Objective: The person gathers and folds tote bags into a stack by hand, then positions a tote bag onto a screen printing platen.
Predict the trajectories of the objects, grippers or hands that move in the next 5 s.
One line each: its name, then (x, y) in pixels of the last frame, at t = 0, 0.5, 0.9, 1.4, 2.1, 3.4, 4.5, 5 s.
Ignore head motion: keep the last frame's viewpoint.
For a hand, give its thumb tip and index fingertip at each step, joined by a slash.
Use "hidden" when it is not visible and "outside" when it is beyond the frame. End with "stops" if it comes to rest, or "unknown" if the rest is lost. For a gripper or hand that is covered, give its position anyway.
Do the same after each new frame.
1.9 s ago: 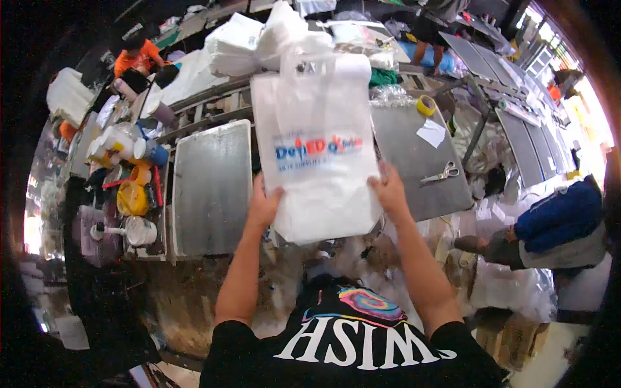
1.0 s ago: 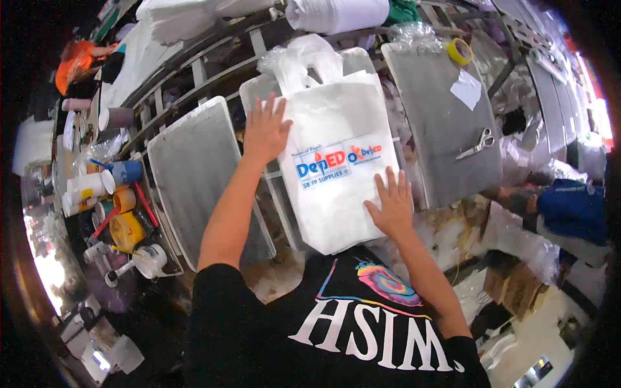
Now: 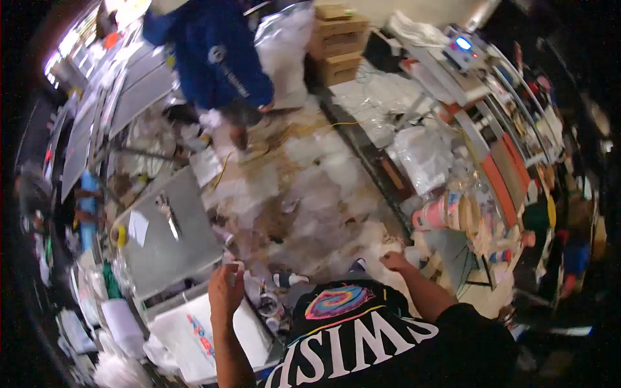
white printed tote bag: hidden (429, 86) (429, 86) (429, 86) (434, 103) (562, 153) (508, 185) (508, 185)
clear transfer film: hidden hidden hidden hidden (439, 100) (570, 140) (505, 186) (505, 181)
left hand: (240, 273)/(236, 269) (506, 200)/(506, 184) (521, 128)/(519, 118) (414, 112)/(413, 110) (399, 93)/(399, 99) (552, 134)/(553, 127) (496, 175)/(493, 171) (497, 172)/(495, 171)
right hand: (379, 259)/(384, 261) (431, 279)/(432, 282) (427, 254)/(426, 259) (437, 96)/(431, 99) (439, 128)/(433, 128) (561, 191)/(562, 190) (520, 192)/(521, 191) (511, 198)/(509, 196)

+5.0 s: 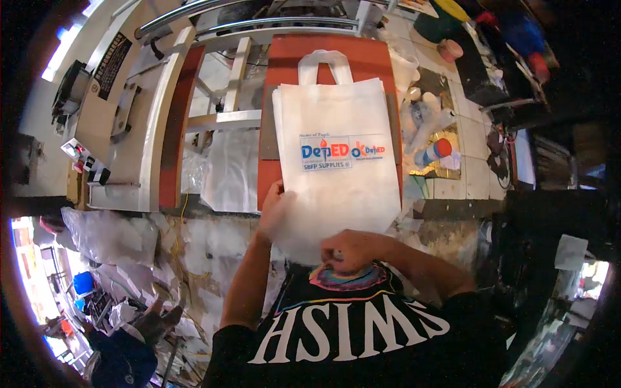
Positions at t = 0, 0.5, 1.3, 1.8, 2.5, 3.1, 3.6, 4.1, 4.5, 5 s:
white printed tote bag: (337, 163) (337, 162) (305, 318) outside outside outside outside outside hidden hidden
left hand: (292, 193)/(291, 181) (300, 192)/(292, 183) (311, 354)/(300, 345) outside outside outside outside outside (374, 360)/(383, 358) (345, 274)/(349, 267)
right hand: (335, 265)/(332, 256) (433, 225)/(434, 228) (330, 290)/(324, 282) outside outside outside outside outside (358, 383)/(370, 381) (424, 340)/(428, 337)

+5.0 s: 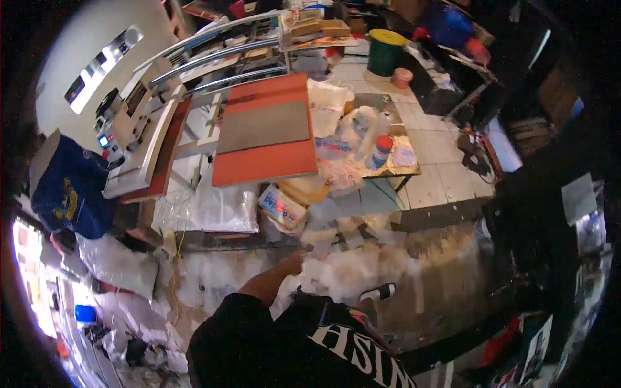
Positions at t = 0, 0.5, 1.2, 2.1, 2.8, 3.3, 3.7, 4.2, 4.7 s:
left hand: (302, 265)/(307, 259) (381, 252)/(380, 250) (429, 139)/(425, 143) (424, 99)/(421, 105) (375, 35)/(370, 38) (359, 22)/(360, 23) (342, 6)/(343, 9) (325, 1)/(326, 3) (327, 1)/(327, 2)
right hand: (414, 338)/(421, 335) (488, 236)/(488, 236) (505, 175)/(504, 176) (459, 73)/(460, 75) (425, 52)/(425, 54) (393, 31)/(394, 33) (351, 11)/(352, 12) (310, 2)/(309, 3) (298, 8)/(298, 8)

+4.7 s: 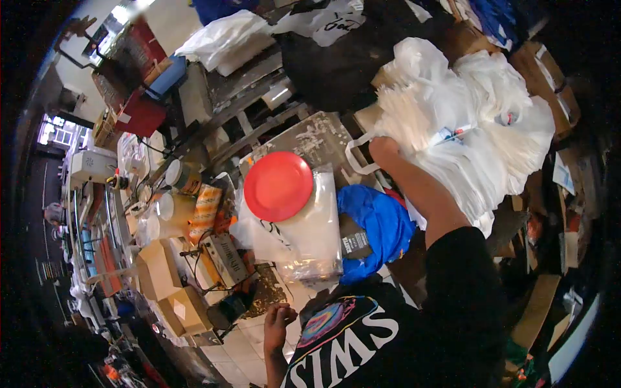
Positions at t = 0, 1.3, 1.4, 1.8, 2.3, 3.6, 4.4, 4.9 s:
white printed tote bag: (367, 153) (350, 183) (351, 183) (343, 195) (315, 219) (306, 231) (311, 239) (320, 245)
left hand: (283, 309)/(286, 307) (345, 195)/(341, 205) (346, 191)/(342, 204) (304, 233)/(306, 247) (282, 266)/(286, 278) (293, 280)/(290, 277) (294, 279)/(288, 275) (291, 268)/(292, 266)
right hand: (378, 152)/(379, 151) (361, 222)/(367, 219) (372, 205)/(376, 202) (392, 155)/(393, 142) (379, 163)/(382, 151) (297, 227)/(286, 220) (309, 227)/(306, 222) (320, 245)/(313, 238)

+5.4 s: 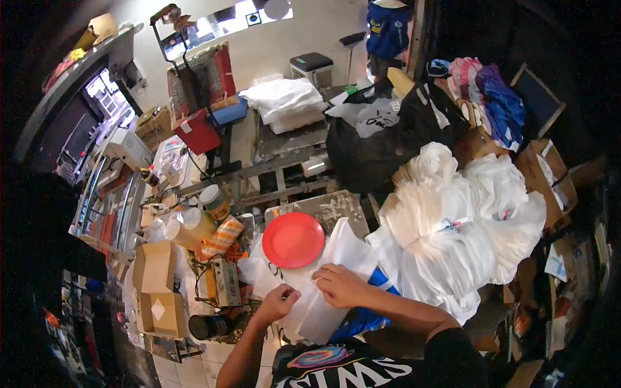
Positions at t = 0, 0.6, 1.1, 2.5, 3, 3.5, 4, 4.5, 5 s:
white printed tote bag: (328, 283) (307, 287) (305, 287) (279, 240) (279, 240) (279, 240) (279, 240) (279, 240) hidden
white printed tote bag: (382, 250) (382, 250) (382, 250) (339, 258) (312, 281) (303, 285) (284, 228) stops
white printed tote bag: hidden hidden hidden hidden hidden hidden hidden (397, 257) (364, 256)
left hand: (300, 294)/(295, 295) (288, 290)/(286, 292) (289, 292)/(290, 296) (275, 287)/(285, 284) (260, 292)/(261, 287) (250, 295)/(251, 301) (243, 290)/(242, 288) (250, 308)/(249, 304) (345, 285)/(336, 264)
right hand: (327, 291)/(319, 284) (328, 294)/(327, 290) (329, 292)/(329, 288) (311, 285)/(310, 276) (303, 339)/(299, 334) (328, 306)/(326, 304) (392, 259)/(393, 255) (397, 238)/(398, 238) (327, 259)/(327, 258)

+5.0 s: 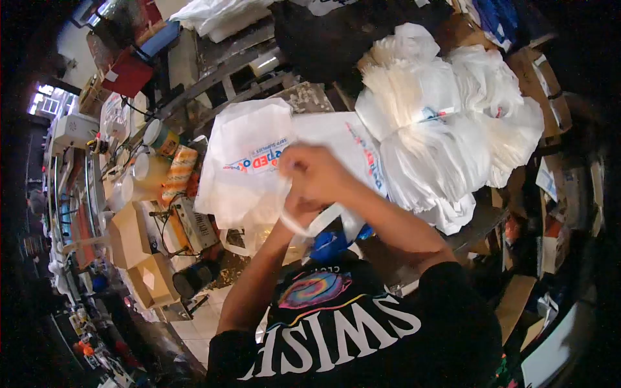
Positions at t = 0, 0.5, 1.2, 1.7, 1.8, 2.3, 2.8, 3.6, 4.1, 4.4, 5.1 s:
white printed tote bag: (340, 155) (274, 188) (287, 191) (283, 193) (281, 187) (252, 170) (255, 159) (261, 160) (260, 163) (257, 159) (256, 157)
tied bundle of white tote bags: (422, 124) (422, 124) (422, 124) (422, 124) (422, 124) (422, 124) (422, 124) (414, 121) (426, 129) (491, 125) (533, 225)
left hand: (322, 195)/(307, 170) (258, 239)/(258, 227) (250, 244)/(247, 239) (253, 245)/(253, 239) (254, 245)/(254, 240) (244, 233)/(244, 226) (240, 213)/(246, 213) (253, 229)/(254, 229) (250, 235)/(246, 228) (249, 225)/(248, 223) (235, 225)/(239, 230)
right hand: (291, 168)/(291, 166) (281, 252)/(272, 243) (351, 209)/(347, 191) (339, 201)/(327, 193) (334, 191)/(324, 185) (328, 175)/(328, 160) (343, 207)/(342, 193) (449, 115)/(448, 114) (460, 128)/(460, 130) (536, 199)/(538, 198) (571, 276)/(573, 270)

